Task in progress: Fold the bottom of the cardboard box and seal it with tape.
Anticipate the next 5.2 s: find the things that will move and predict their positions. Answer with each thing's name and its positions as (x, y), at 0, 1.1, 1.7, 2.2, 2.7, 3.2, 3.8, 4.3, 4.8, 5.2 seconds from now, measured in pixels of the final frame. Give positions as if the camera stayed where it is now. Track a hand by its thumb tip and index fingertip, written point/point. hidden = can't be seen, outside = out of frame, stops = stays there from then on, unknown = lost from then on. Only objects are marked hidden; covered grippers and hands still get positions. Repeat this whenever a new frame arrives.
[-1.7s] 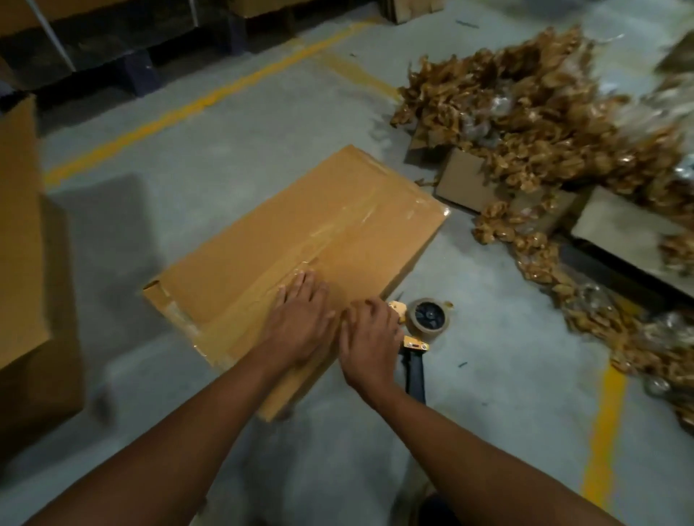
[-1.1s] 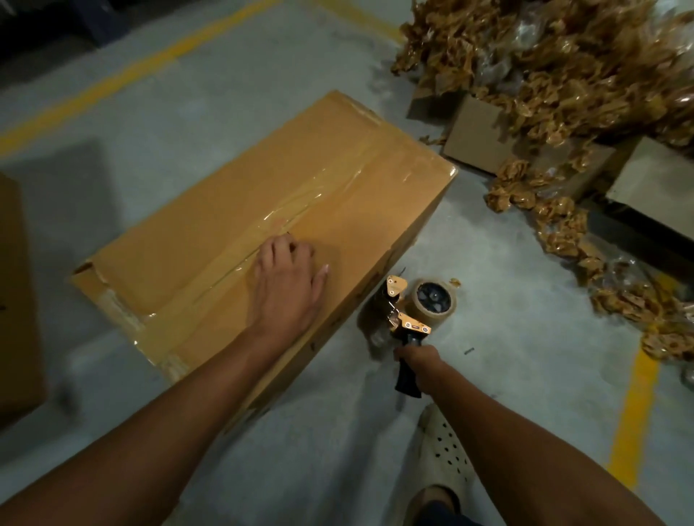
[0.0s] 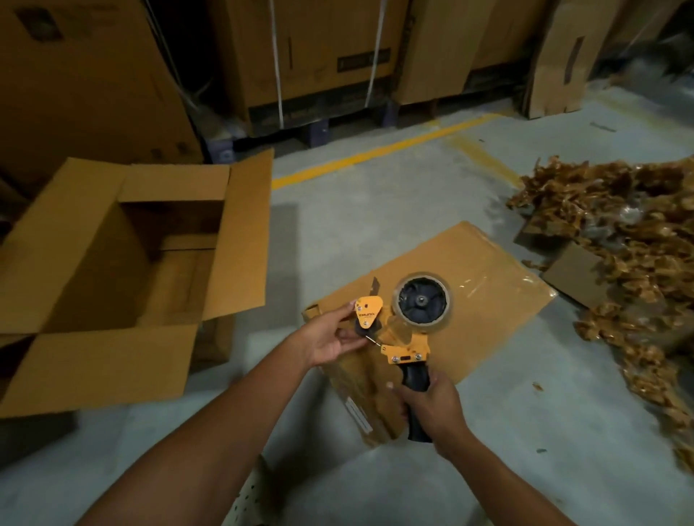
closed taped cardboard box: (434, 325) (434, 325) (434, 325) (434, 325) (434, 325) (434, 325) (430, 321) (429, 312) (428, 308) (424, 309)
orange and black tape dispenser: (406, 336) (338, 311) (339, 321) (326, 323) (341, 361) (359, 370) (371, 378) (340, 327) (376, 388) (377, 386)
left hand: (356, 307)/(364, 312) (296, 305)/(300, 308) (300, 313)/(302, 310) (294, 316)/(301, 321) (313, 319)/(313, 314) (338, 311)/(338, 302) (331, 309)/(325, 306) (319, 272)/(319, 286) (321, 274)/(317, 282) (350, 327)/(356, 309)
right hand: (387, 385)/(404, 387) (351, 349)/(358, 341) (356, 361)/(367, 355) (351, 360)/(360, 358) (366, 401)/(379, 404) (380, 415)/(389, 410) (381, 424)/(394, 416) (354, 368)/(364, 372) (381, 433)/(397, 425) (382, 429)/(396, 423)

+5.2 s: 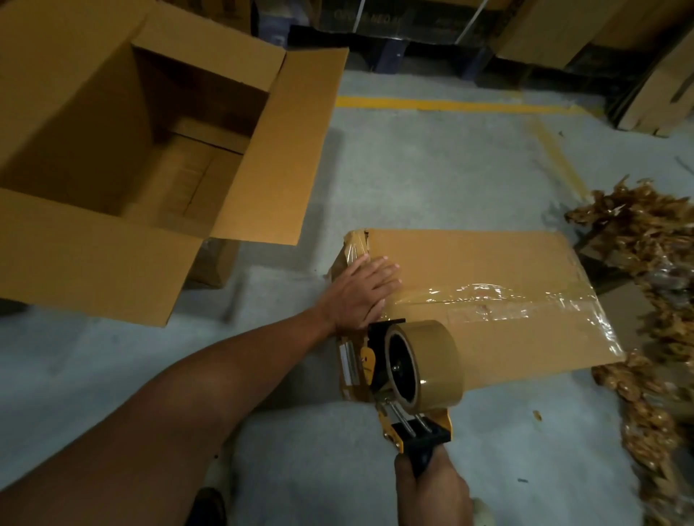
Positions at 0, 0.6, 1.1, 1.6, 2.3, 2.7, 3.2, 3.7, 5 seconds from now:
closed taped cardboard box: (472, 307) (492, 295) (491, 293) (492, 295) (490, 292) (484, 294) (486, 285) (486, 285) (490, 291)
orange and black tape dispenser: (414, 390) (449, 370) (454, 410) (462, 429) (473, 427) (465, 480) (483, 444) (494, 420) (487, 434)
left hand: (385, 302)/(395, 281) (411, 278)/(381, 240) (414, 280)/(392, 243) (449, 328)/(453, 298) (448, 334)/(450, 305) (446, 332)/(448, 305) (454, 380)/(451, 346) (473, 386)/(475, 356) (384, 228)/(387, 234)
right hand: (402, 440)/(414, 434) (448, 423)/(456, 419) (466, 464)/(480, 444) (463, 486)/(474, 496) (464, 493)/(466, 506) outside (454, 477)/(454, 476) (470, 427)/(468, 434) (407, 304)/(434, 288)

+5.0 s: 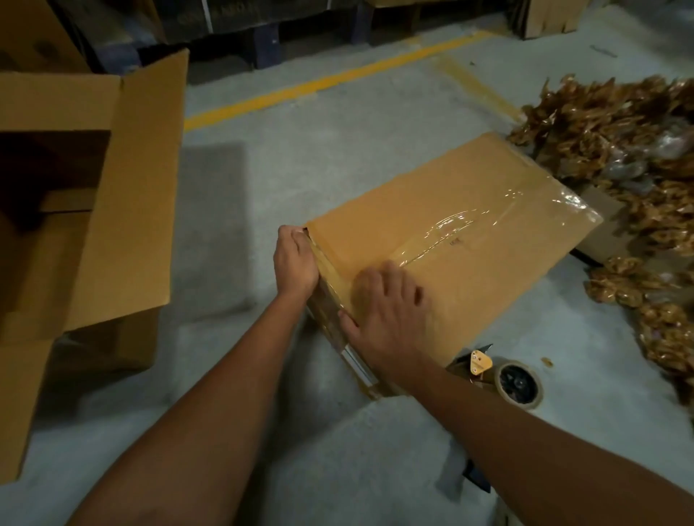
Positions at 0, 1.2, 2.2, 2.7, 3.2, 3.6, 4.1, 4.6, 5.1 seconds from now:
closed taped cardboard box: (445, 255) (345, 292) (272, 374) (320, 375) (328, 369) (341, 348) stops
orange and black tape dispenser: (493, 396) (493, 396) (493, 396) (494, 436) (527, 410) (567, 303) (539, 291) (551, 276) (519, 290)
left hand: (294, 234)/(302, 239) (349, 228)/(311, 217) (388, 283)/(363, 246) (471, 297)/(452, 260) (483, 296)/(455, 259) (489, 279)/(481, 287) (489, 286)/(491, 291) (493, 278)/(495, 280) (442, 238)/(455, 238)
right hand: (344, 312)/(372, 280) (491, 255)/(542, 249) (464, 355)/(491, 358) (516, 455)/(529, 472) (533, 460)/(537, 466) (557, 349)/(565, 352) (527, 332)/(541, 339) (536, 315)/(549, 321) (515, 323)/(519, 330)

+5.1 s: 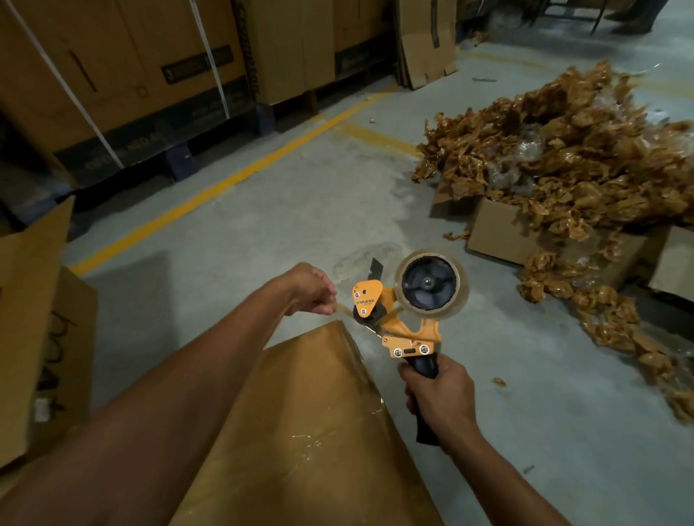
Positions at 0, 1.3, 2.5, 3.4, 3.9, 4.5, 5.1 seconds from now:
closed taped cardboard box: (271, 461) (271, 461) (203, 499) (191, 518) outside outside (174, 500)
orange and black tape dispenser: (412, 328) (402, 345) (416, 381) (438, 419) (448, 434) (471, 475) (464, 411)
left hand: (322, 300)/(332, 297) (325, 317)/(332, 319) (331, 324)/(348, 340) (360, 372)/(365, 372) (354, 379)/(372, 376) (381, 426)/(380, 415) (374, 369)/(371, 363)
right hand: (402, 366)/(408, 372) (396, 385)/(400, 383) (429, 439)/(438, 444) (453, 482)/(467, 489) (463, 503)/(477, 508) outside (487, 474)/(505, 473)

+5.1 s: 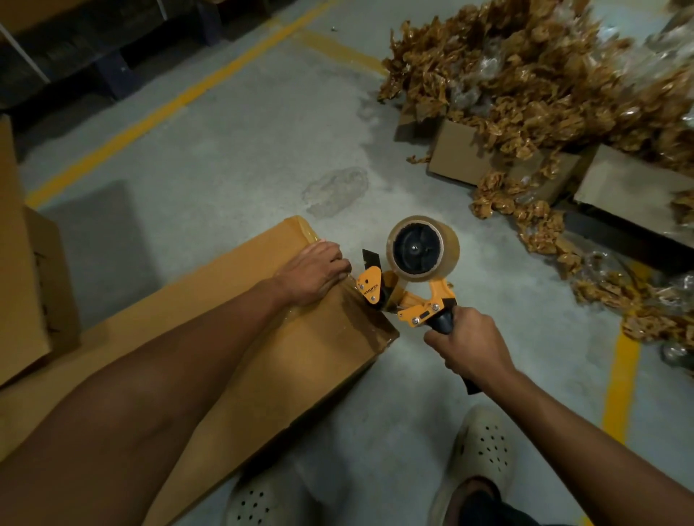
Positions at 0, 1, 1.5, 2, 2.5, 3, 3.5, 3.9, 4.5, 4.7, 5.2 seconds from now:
closed taped cardboard box: (190, 374) (181, 381) (181, 392) (188, 386) (191, 385) (221, 361) (264, 337) (226, 355) (221, 361) (223, 357) (232, 346)
orange and black tape dispenser: (415, 293) (442, 338) (451, 353) (449, 359) (448, 373) (445, 332) (441, 300) stops
left hand: (344, 271)/(342, 270) (374, 328)/(391, 306) (387, 330)/(395, 318) (391, 335)/(398, 325) (405, 342)/(396, 340) (407, 313)/(378, 329) (392, 302)/(370, 315) (351, 254)/(340, 244) (305, 220)/(302, 225) (298, 209)/(294, 230) (287, 254)/(269, 234)
right hand: (430, 335)/(442, 332) (462, 387)/(474, 384) (471, 406)/(486, 403) (469, 418)/(482, 415) (454, 424)/(459, 436) (439, 358)/(443, 368) (435, 319)/(439, 327) (373, 271)/(361, 274) (346, 282)/(347, 283) (321, 261)/(324, 243) (348, 246)/(351, 263)

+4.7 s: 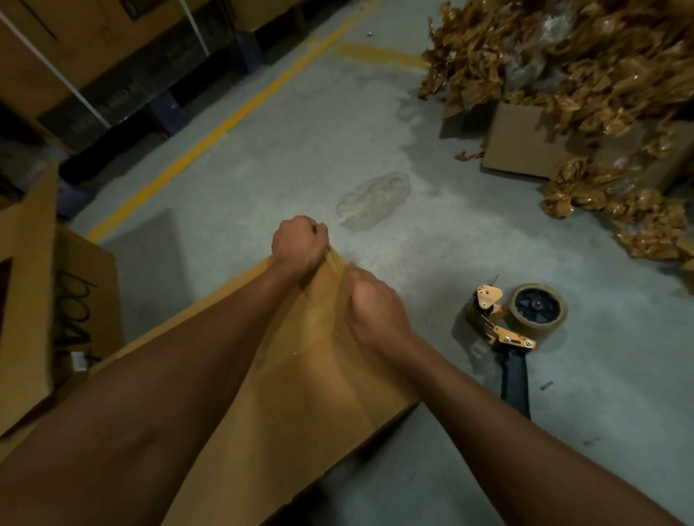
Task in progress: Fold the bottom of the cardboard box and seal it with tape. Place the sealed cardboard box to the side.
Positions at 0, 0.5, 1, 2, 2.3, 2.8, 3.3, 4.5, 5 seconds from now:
closed taped cardboard box: (222, 407) (250, 390) (315, 287) outside outside outside (272, 63) (261, 47) (261, 47)
left hand: (318, 224)/(315, 248) (303, 278)/(286, 255) (314, 368)/(277, 349) outside outside outside/(227, 9) (285, 83)/(266, 94) unknown
right hand: (342, 284)/(348, 262) (375, 265)/(383, 284) (390, 396)/(447, 386) outside outside outside (342, 39)/(344, 33) unknown

